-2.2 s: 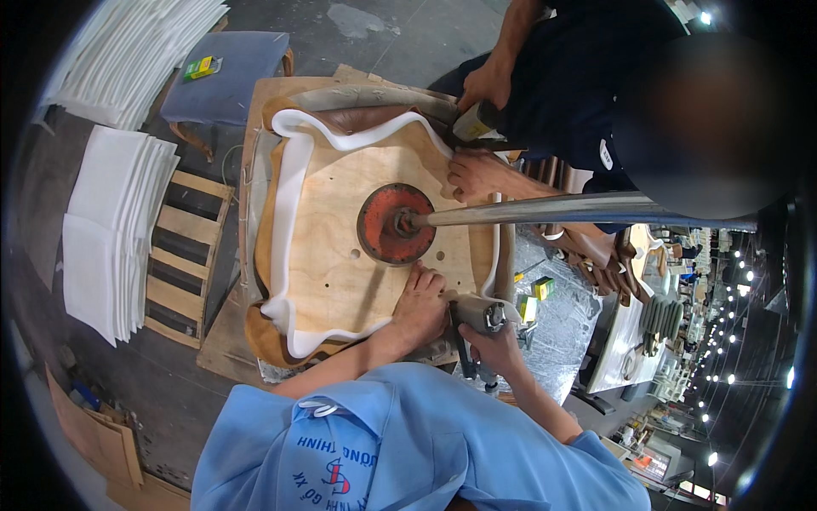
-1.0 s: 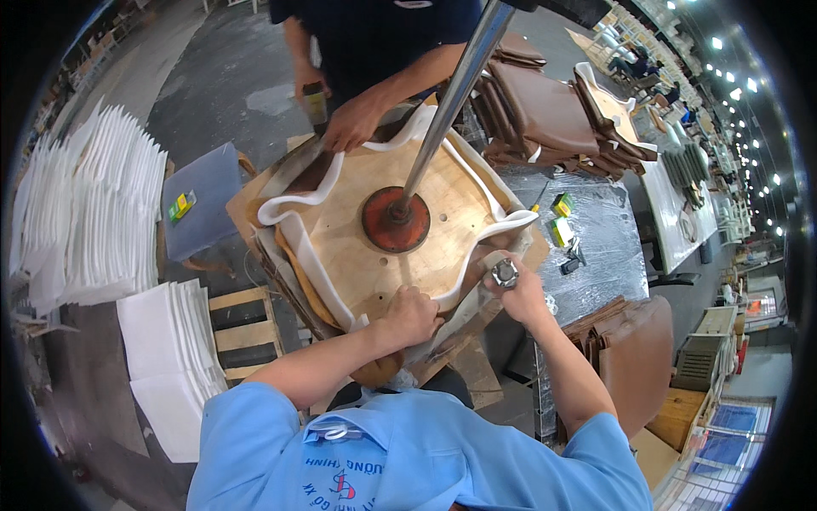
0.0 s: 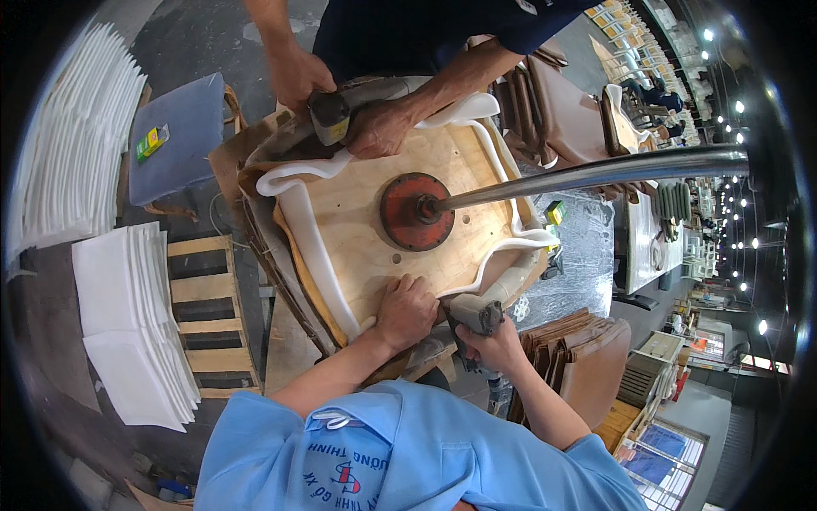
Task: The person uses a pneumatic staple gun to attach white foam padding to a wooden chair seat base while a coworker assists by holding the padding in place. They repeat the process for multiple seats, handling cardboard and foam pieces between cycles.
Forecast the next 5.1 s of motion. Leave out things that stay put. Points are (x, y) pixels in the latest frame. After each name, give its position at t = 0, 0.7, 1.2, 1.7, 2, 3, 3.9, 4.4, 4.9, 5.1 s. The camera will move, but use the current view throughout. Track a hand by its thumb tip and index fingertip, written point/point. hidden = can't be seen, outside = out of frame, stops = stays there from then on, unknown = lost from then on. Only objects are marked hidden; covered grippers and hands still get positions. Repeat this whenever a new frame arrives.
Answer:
grey pneumatic staple gun: (474, 317) (483, 319) (525, 286) (518, 261) (514, 258) (514, 267) (504, 274) stops
left hand: (437, 306)/(429, 306) (438, 292)/(432, 289) (484, 263)/(473, 261) (480, 263)/(475, 256) (478, 274)/(472, 263) (474, 271)/(469, 264) (473, 278)/(467, 269) (470, 276)/(465, 274) stops
right hand: (457, 329)/(460, 322) (466, 328)/(469, 311) (511, 293)/(511, 282) (505, 278)/(506, 267) (503, 272)/(505, 257) (504, 284)/(504, 271) (492, 290)/(495, 273) (495, 296)/(497, 285) stops

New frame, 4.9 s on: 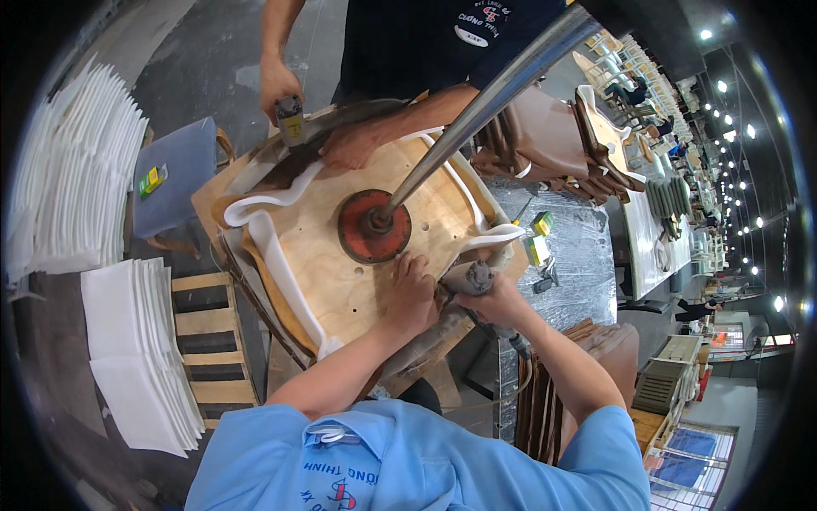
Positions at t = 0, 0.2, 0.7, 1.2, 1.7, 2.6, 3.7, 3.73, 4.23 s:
grey pneumatic staple gun: (468, 281) (471, 286) (465, 286) (467, 296) (462, 295) (456, 306) (471, 335) (469, 336) (447, 308)
left hand: (437, 294)/(431, 290) (436, 289)/(431, 289) (426, 294)/(423, 289) (430, 296)/(425, 297) (424, 302)/(420, 299) (417, 298)/(415, 296) (415, 307)/(409, 298) (414, 303)/(409, 295) (402, 287)/(405, 282)
right hand: (457, 300)/(461, 289) (460, 305)/(463, 293) (453, 305)/(459, 292) (457, 315)/(458, 303) (451, 311)/(456, 296) (443, 323)/(446, 309) (449, 347)/(454, 340) (448, 348)/(454, 341) (430, 323)/(438, 318)

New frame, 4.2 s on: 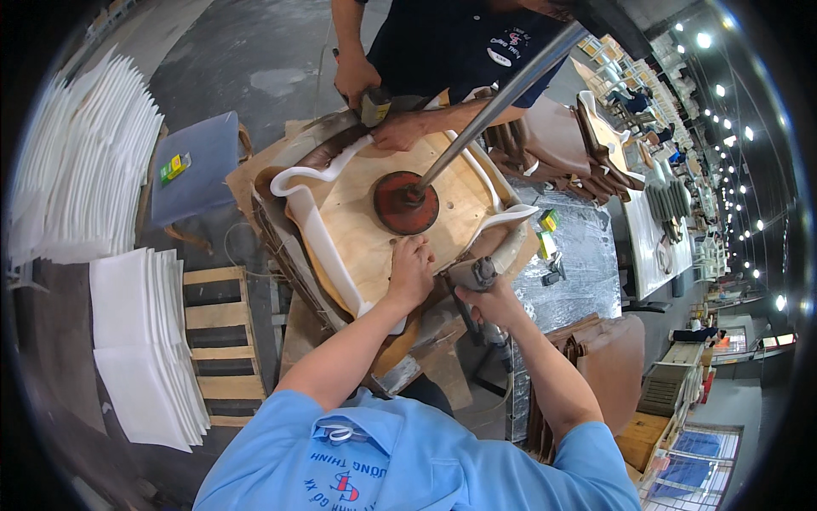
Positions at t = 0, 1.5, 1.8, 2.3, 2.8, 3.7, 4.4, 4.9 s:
grey pneumatic staple gun: (471, 277) (458, 281) (465, 284) (466, 290) (450, 286) (448, 286) (447, 287) (481, 336)
left hand: (427, 261)/(430, 256) (373, 365)/(372, 364) (374, 352)/(370, 349) (340, 324)/(337, 318) (321, 332)/(319, 328) (319, 322)/(318, 319) (313, 315)/(311, 308) (314, 290)/(319, 266)
right hand: (456, 289)/(461, 288) (444, 294)/(454, 274) (449, 294)/(458, 278) (447, 296)/(469, 274) (436, 296)/(462, 268) (436, 296)/(463, 268) (434, 297)/(462, 268) (453, 345)/(463, 331)

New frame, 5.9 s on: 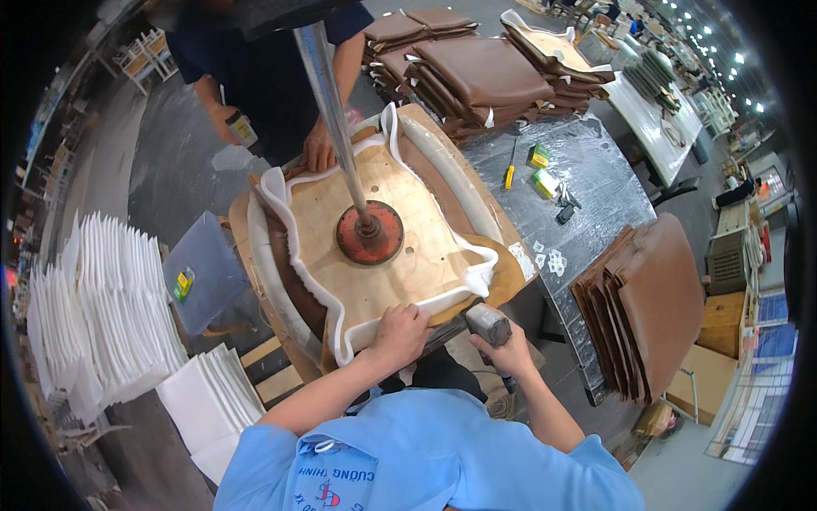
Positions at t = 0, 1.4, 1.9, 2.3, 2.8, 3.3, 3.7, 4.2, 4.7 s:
grey pneumatic staple gun: (488, 326) (478, 284) (476, 280) (484, 305) (480, 308) (463, 327) (435, 318) (428, 316) (479, 319)
left hand: (428, 332)/(424, 324) (453, 291)/(448, 295) (452, 292)/(448, 291) (434, 282)/(428, 285) (409, 330)/(400, 330) (406, 326)/(400, 326) (408, 322)/(404, 319) (408, 324)/(402, 323) (442, 304)/(431, 290)
right hand: (471, 339)/(480, 309) (466, 299)/(472, 294) (463, 295)/(467, 288) (469, 322)/(470, 300) (464, 322)/(472, 293) (445, 340)/(454, 331) (419, 328)/(427, 326) (409, 328)/(421, 326) (459, 329)/(467, 324)

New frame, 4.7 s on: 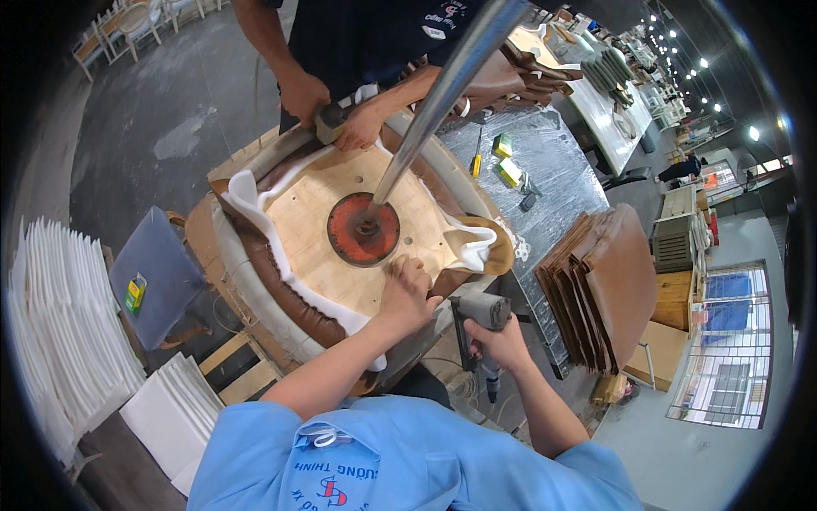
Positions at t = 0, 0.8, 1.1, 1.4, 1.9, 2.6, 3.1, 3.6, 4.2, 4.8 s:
grey pneumatic staple gun: (480, 313) (470, 270) (467, 269) (465, 274) (461, 278) (454, 280) (449, 287) (447, 291) (442, 296) (434, 296)
left hand: (437, 299)/(426, 287) (440, 279)/(435, 273) (436, 286)/(431, 281) (435, 281)/(430, 279) (434, 286)/(427, 282) (428, 292)/(419, 284) (420, 294)/(415, 283) (414, 292)/(415, 285) (394, 315)/(396, 310) (415, 398)/(419, 387)
right hand: (463, 324)/(467, 318) (458, 288)/(460, 280) (456, 285)/(460, 276) (454, 292)/(458, 284) (447, 296)/(454, 282) (441, 296)/(447, 284) (436, 303)/(441, 293) (432, 307)/(438, 301) (427, 311)/(435, 307) (416, 310)/(431, 313)

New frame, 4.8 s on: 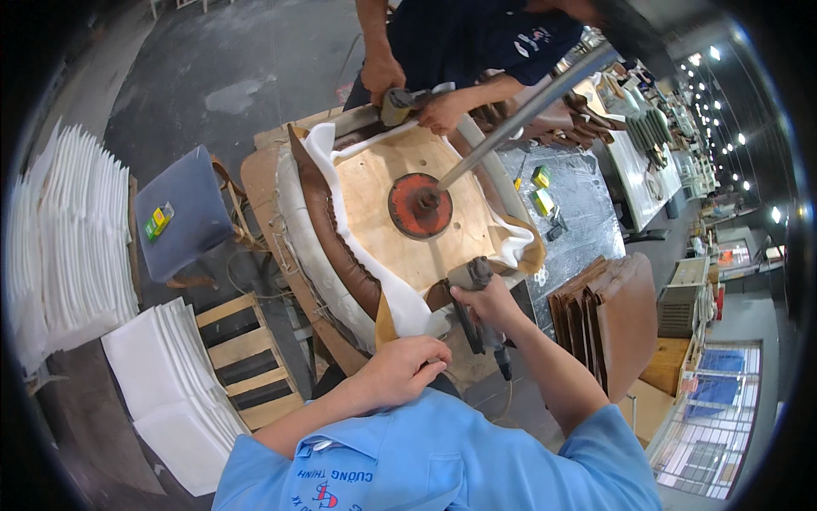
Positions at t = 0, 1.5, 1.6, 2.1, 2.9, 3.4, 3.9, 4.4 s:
grey pneumatic staple gun: (468, 281) (565, 283) (566, 284) (557, 274) (539, 293) (532, 282) (542, 276) (549, 286)
left hand: (440, 367)/(444, 358) (581, 310)/(576, 298) (575, 304)/(571, 299) (575, 300)/(572, 285) (446, 319)/(435, 295) (446, 319)/(432, 298) (526, 291)/(521, 284) (559, 283)/(562, 294)
right hand: (449, 290)/(461, 297) (584, 261)/(567, 259) (584, 260)/(568, 258) (568, 244)/(545, 263) (545, 260)/(520, 284) (541, 248)/(517, 272) (558, 243)/(530, 263) (562, 258)/(534, 272)

